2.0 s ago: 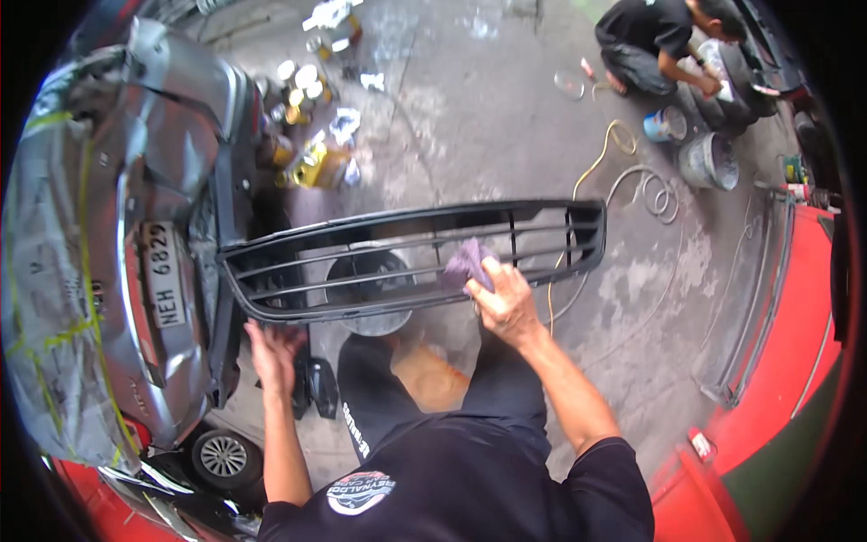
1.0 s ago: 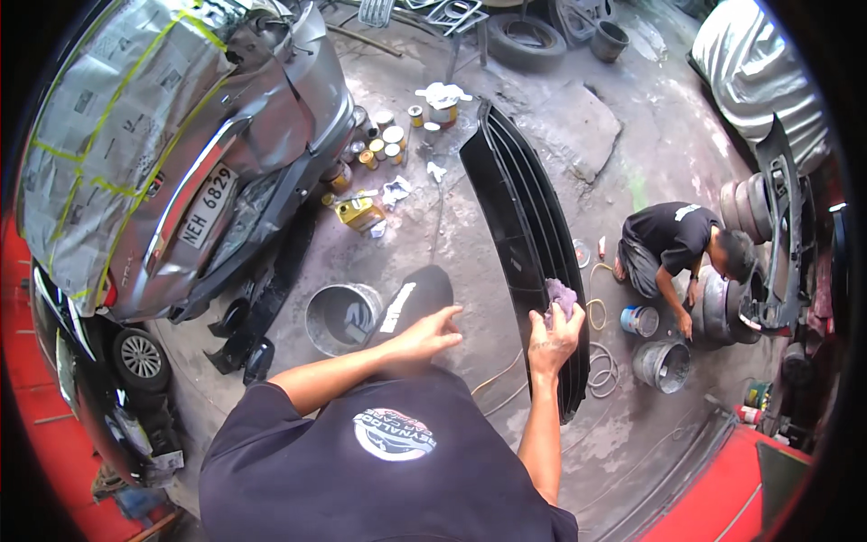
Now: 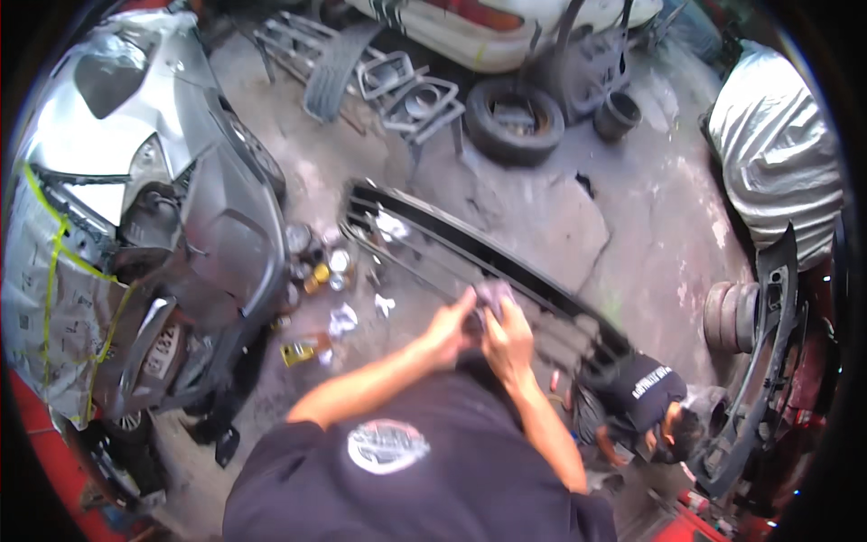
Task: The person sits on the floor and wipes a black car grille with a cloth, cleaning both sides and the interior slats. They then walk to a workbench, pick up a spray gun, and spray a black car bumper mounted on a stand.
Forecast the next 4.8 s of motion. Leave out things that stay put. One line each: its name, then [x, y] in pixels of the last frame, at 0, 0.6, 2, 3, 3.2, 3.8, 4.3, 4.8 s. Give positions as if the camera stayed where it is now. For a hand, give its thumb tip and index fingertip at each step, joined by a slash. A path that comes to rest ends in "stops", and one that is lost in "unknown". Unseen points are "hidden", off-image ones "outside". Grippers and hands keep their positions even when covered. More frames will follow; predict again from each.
black slatted car grille: [481, 274] [481, 175] [330, 36] [309, 64] [310, 62] [299, 48] stops
small purple cloth: [493, 295] [544, 170] [462, 31] [475, 37] [471, 39] [489, 62] [534, 63] [529, 74]
left hand: [471, 296]/[485, 303] [469, 192]/[473, 195] [331, 28]/[335, 32] [315, 46]/[321, 58] [319, 43]/[325, 56] [432, 80]/[431, 80] [403, 230]/[407, 220] [472, 239]/[477, 231]
right hand: [489, 329]/[489, 310] [549, 197]/[540, 177] [472, 28]/[462, 27] [479, 34]/[477, 38] [476, 36]/[472, 39] [493, 59]/[488, 60] [540, 62]/[534, 59] [536, 73]/[530, 70]

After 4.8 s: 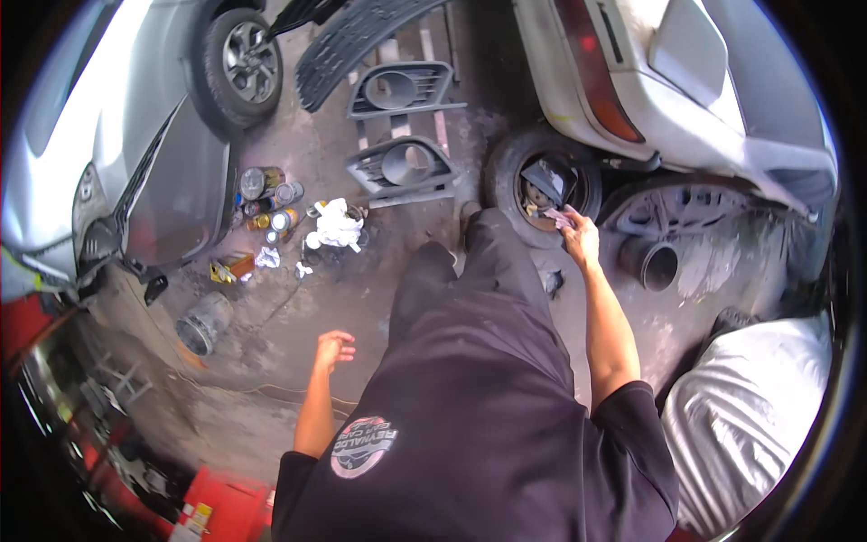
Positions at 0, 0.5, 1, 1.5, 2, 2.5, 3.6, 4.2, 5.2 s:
small purple cloth: [559, 218] [557, 262] [564, 268] [554, 225] [462, 236] [358, 259] [218, 371] [193, 340] hidden
left hand: [339, 342]/[350, 337] [343, 323]/[354, 321] [355, 310]/[363, 308] [381, 341]/[386, 335] [399, 390]/[401, 384] [386, 384]/[387, 379] [309, 440]/[309, 437] [269, 453]/[271, 450] [157, 404]/[157, 400]
right hand: [566, 228]/[568, 214] [562, 268]/[563, 261] [565, 273]/[565, 269] [561, 227]/[556, 225] [470, 235]/[462, 227] [352, 259]/[354, 255] [214, 373]/[216, 369] [189, 342]/[190, 335] [183, 345]/[185, 345]

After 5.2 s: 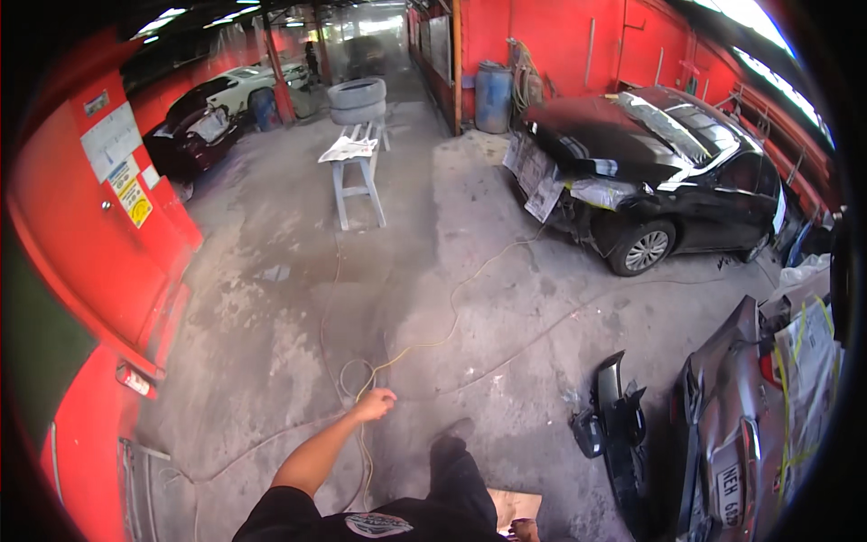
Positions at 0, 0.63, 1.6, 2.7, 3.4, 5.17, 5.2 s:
left hand: [384, 404]/[389, 400] [421, 359]/[423, 364] [622, 242]/[622, 247] [716, 243]/[716, 246] [736, 246]/[735, 248] [774, 235]/[773, 236] [775, 234]/[774, 236]
right hand: [515, 507]/[512, 509] [563, 365]/[561, 362] [641, 342]/[637, 343] [732, 305]/[731, 308] [762, 283]/[761, 283] [785, 263]/[783, 264] [785, 261]/[784, 262]

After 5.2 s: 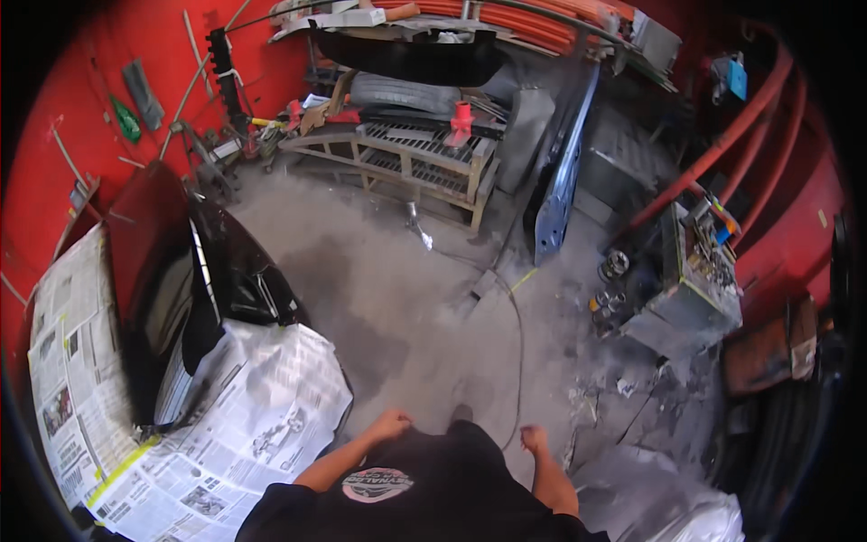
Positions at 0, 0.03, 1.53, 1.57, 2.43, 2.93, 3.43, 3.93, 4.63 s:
metal paint spray gun: [415, 220] [415, 220] [415, 220] [415, 220] [413, 233] [377, 175] [357, 129] [374, 135] [371, 139]
round white cup lid: hidden hidden [401, 191] [401, 191] [410, 215] [370, 160] [367, 123] [386, 114] [372, 119]
air hose with white rag tied on: [518, 318] [518, 318] [452, 223] [452, 223] [450, 256] hidden hidden hidden [422, 177]
left hand: [406, 418]/[409, 418] [409, 415]/[412, 414] [369, 230]/[370, 227] [368, 231]/[368, 228] [349, 234]/[348, 229] [369, 162]/[353, 156] [359, 113]/[350, 101] [360, 100]/[360, 87] [362, 111]/[377, 99]
right hand: [522, 431]/[518, 431] [524, 417]/[521, 417] [425, 216]/[422, 220] [424, 217]/[422, 220] [418, 242]/[422, 243] [382, 186]/[383, 183] [358, 154]/[364, 146] [367, 144]/[371, 137] [373, 162]/[376, 147]

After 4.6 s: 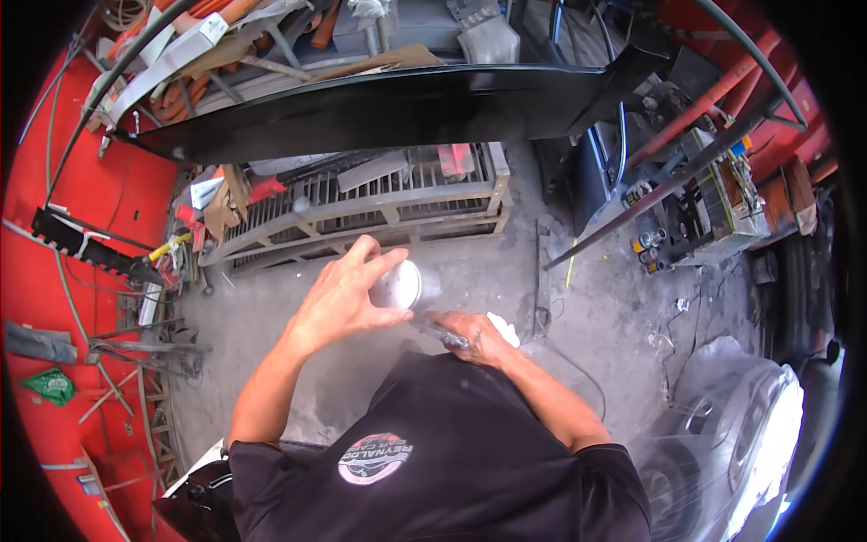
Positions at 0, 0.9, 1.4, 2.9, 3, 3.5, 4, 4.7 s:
metal paint spray gun: [424, 318] [446, 334] [446, 331] [554, 300] [548, 304] [555, 315] [632, 294] [675, 258]
round white cup lid: [398, 283] [419, 296] [436, 288] [624, 274] [630, 282] [647, 284] [698, 258] [724, 211]
air hose with white rag tied on: [585, 375] [580, 383] [586, 385] [578, 414] [573, 419] [562, 427] [634, 419] [682, 402]
left hand: [405, 319]/[400, 254] [432, 348]/[427, 267] [447, 336]/[450, 272] [499, 364]/[502, 363] [495, 367]/[498, 365] [500, 369]/[500, 366] [572, 353]/[567, 352] [634, 323]/[633, 323]
right hand: [448, 345]/[429, 314] [464, 352]/[447, 326] [461, 350]/[445, 321] [521, 323]/[518, 333] [519, 325]/[515, 336] [528, 326]/[519, 333] [603, 309]/[591, 316] [663, 280]/[652, 290]

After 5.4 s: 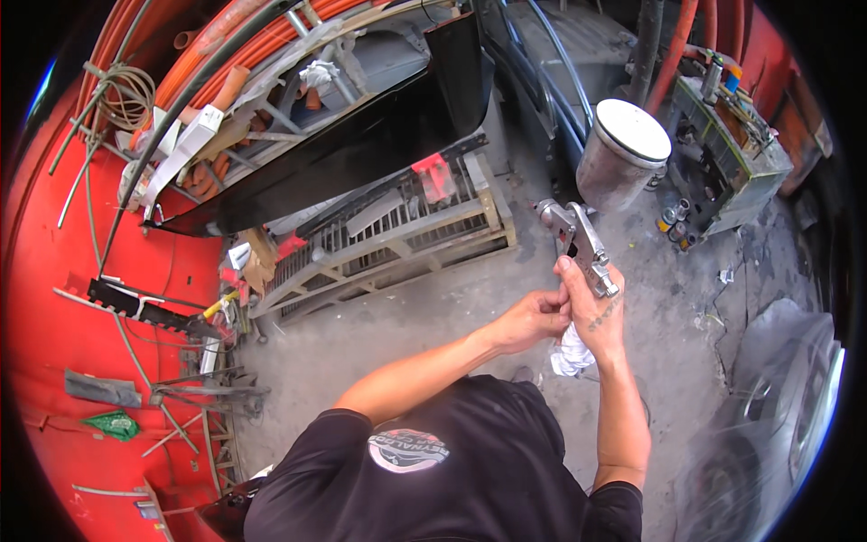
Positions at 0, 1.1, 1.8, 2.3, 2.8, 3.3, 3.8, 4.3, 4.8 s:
metal paint spray gun: [580, 224] [585, 205] [692, 163] [555, 204] [644, 178] [623, 206] [645, 183] [538, 254] [612, 204]
round white cup lid: [633, 130] [618, 59] [753, 53] outside [675, 24] [665, 68] [692, 77] [558, 131] [664, 137]
air hose with white rag tied on: [645, 409] hidden [642, 370] [649, 410] [624, 483] [610, 495] [616, 487] [668, 384] [658, 394]
left hand: [571, 320]/[565, 317] [540, 323]/[547, 315] [637, 296]/[649, 283] [608, 306]/[619, 296] [595, 288]/[606, 270] [628, 280]/[667, 264] [639, 288]/[666, 266] [515, 369]/[525, 357] [499, 369]/[503, 355]
right hand: [566, 259]/[562, 274] [583, 259]/[578, 243] [664, 200]/[655, 217] [564, 303]/[561, 246] [622, 239]/[620, 244] [609, 286]/[620, 290] [625, 237]/[624, 233] [546, 304]/[544, 270] [586, 233]/[589, 233]

